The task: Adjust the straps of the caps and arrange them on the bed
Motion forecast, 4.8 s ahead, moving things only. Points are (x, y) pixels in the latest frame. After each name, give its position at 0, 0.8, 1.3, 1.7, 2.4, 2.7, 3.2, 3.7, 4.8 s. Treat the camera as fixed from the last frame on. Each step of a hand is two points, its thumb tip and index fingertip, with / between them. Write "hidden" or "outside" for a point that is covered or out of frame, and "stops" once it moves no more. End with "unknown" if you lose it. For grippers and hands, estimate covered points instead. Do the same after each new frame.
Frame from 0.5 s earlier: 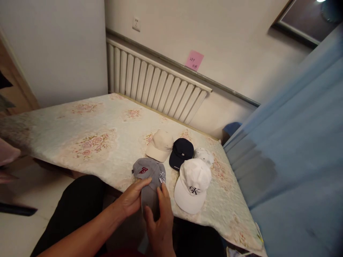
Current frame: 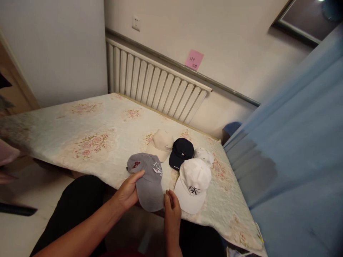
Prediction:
gray baseball cap with red patch and white lettering: (147, 178) (149, 180) (148, 178) (149, 177) (153, 178) (156, 179) (161, 179) (165, 180) (169, 179)
left hand: (147, 173)/(152, 169) (147, 174)/(153, 170) (143, 167)/(149, 161) (147, 172)/(152, 166) (152, 175)/(160, 171) (157, 180)/(166, 179) (152, 175)/(159, 167) (151, 186)/(158, 166) (142, 168)/(152, 166)
right hand: (167, 195)/(168, 190) (165, 196)/(160, 191) (172, 195)/(167, 189) (164, 197)/(157, 194) (169, 196)/(161, 185) (167, 191)/(162, 180) (175, 190)/(169, 181) (174, 187)/(170, 176) (173, 184)/(168, 178)

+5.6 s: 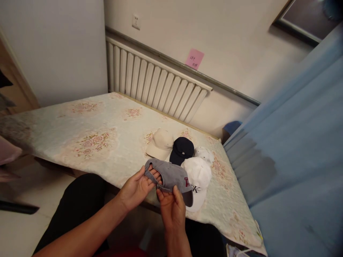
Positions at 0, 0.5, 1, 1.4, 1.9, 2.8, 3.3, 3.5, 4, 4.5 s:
gray baseball cap with red patch and white lettering: (171, 178) (165, 177) (163, 179) (158, 174) (157, 172) (154, 188) (144, 195) (145, 195) (151, 193) (148, 198)
left hand: (147, 168)/(153, 165) (162, 185)/(163, 185) (160, 182)/(158, 182) (151, 172)/(155, 169) (161, 171)/(160, 177) (154, 167)/(161, 169) (146, 163)/(154, 165) (145, 162)/(153, 163) (144, 173)/(153, 176) (145, 175)/(149, 177)
right hand: (175, 185)/(173, 180) (173, 183)/(170, 174) (186, 180)/(181, 177) (175, 182)/(178, 178) (163, 186)/(161, 184) (174, 183)/(173, 175) (169, 184)/(158, 181) (165, 188)/(161, 185) (172, 183)/(170, 182) (171, 188)/(170, 188)

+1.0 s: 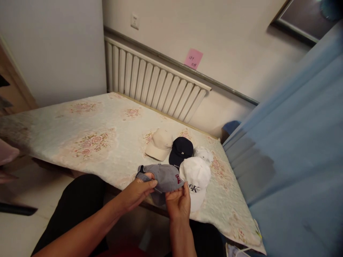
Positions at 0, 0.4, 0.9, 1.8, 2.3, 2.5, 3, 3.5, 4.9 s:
gray baseball cap with red patch and white lettering: (162, 178) (157, 174) (156, 172) (154, 188) (144, 195) (144, 195) (150, 193) (147, 198) (165, 171)
left hand: (159, 182)/(157, 182) (150, 172)/(154, 169) (160, 171)/(159, 177) (153, 167)/(160, 169) (145, 163)/(153, 165) (144, 162)/(152, 162) (143, 173)/(152, 176) (144, 175)/(149, 177) (151, 162)/(151, 161)
right hand: (186, 180)/(181, 177) (175, 181)/(177, 178) (162, 186)/(160, 184) (173, 183)/(172, 175) (168, 184)/(157, 181) (165, 188)/(160, 185) (171, 183)/(169, 182) (171, 188)/(169, 187) (174, 192)/(175, 187)

